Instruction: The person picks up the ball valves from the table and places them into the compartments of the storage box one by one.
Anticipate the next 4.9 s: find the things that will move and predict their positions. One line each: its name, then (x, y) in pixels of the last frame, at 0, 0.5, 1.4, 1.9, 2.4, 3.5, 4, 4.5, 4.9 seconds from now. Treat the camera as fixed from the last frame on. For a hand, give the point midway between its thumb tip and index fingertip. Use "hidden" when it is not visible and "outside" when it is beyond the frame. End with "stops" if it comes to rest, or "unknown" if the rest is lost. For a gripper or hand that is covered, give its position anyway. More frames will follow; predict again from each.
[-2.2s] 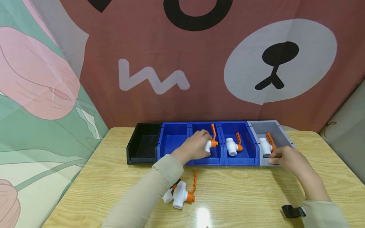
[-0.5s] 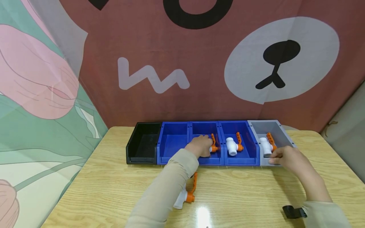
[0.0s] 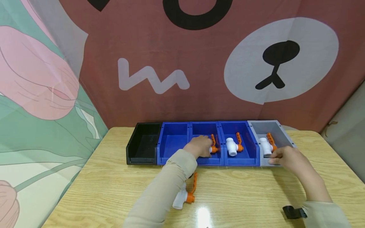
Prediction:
left hand: (213, 152) (214, 145) (211, 161) (209, 175) (204, 189) (190, 199) stops

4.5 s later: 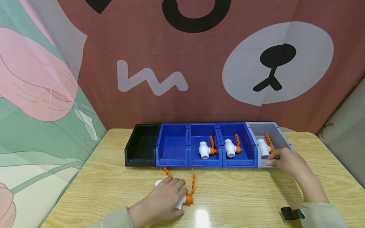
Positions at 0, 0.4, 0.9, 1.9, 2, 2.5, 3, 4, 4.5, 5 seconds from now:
white ball valve with orange handle: (182, 199) (182, 198) (182, 198) (178, 182) (176, 180) (172, 173) (172, 164) (174, 151) (175, 149) (176, 147)
left hand: (187, 202) (188, 202) (187, 202) (183, 185) (182, 183) (179, 176) (177, 168) (179, 155) (180, 153) (181, 151)

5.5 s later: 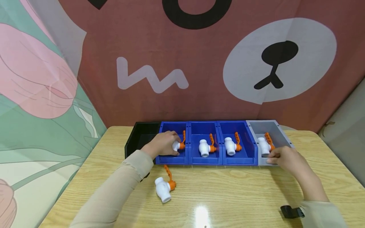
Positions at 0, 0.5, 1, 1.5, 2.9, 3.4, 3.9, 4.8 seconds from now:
left hand: (181, 149) (181, 151) (181, 151) (182, 150) (179, 150) (176, 162) (174, 173) (172, 188)

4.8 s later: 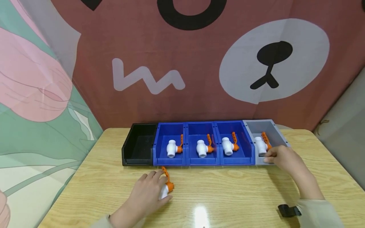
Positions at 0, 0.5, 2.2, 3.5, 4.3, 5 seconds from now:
white ball valve with orange handle: (164, 191) (164, 191) (158, 195) (136, 177) (135, 162) (137, 147)
left hand: (170, 189) (170, 192) (162, 198) (141, 179) (139, 164) (142, 149)

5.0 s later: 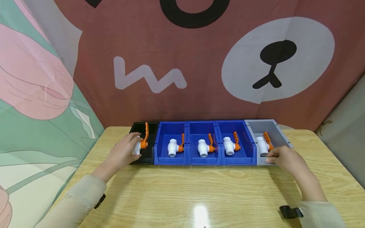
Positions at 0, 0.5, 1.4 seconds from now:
white ball valve with orange handle: (138, 146) (139, 144) (145, 145)

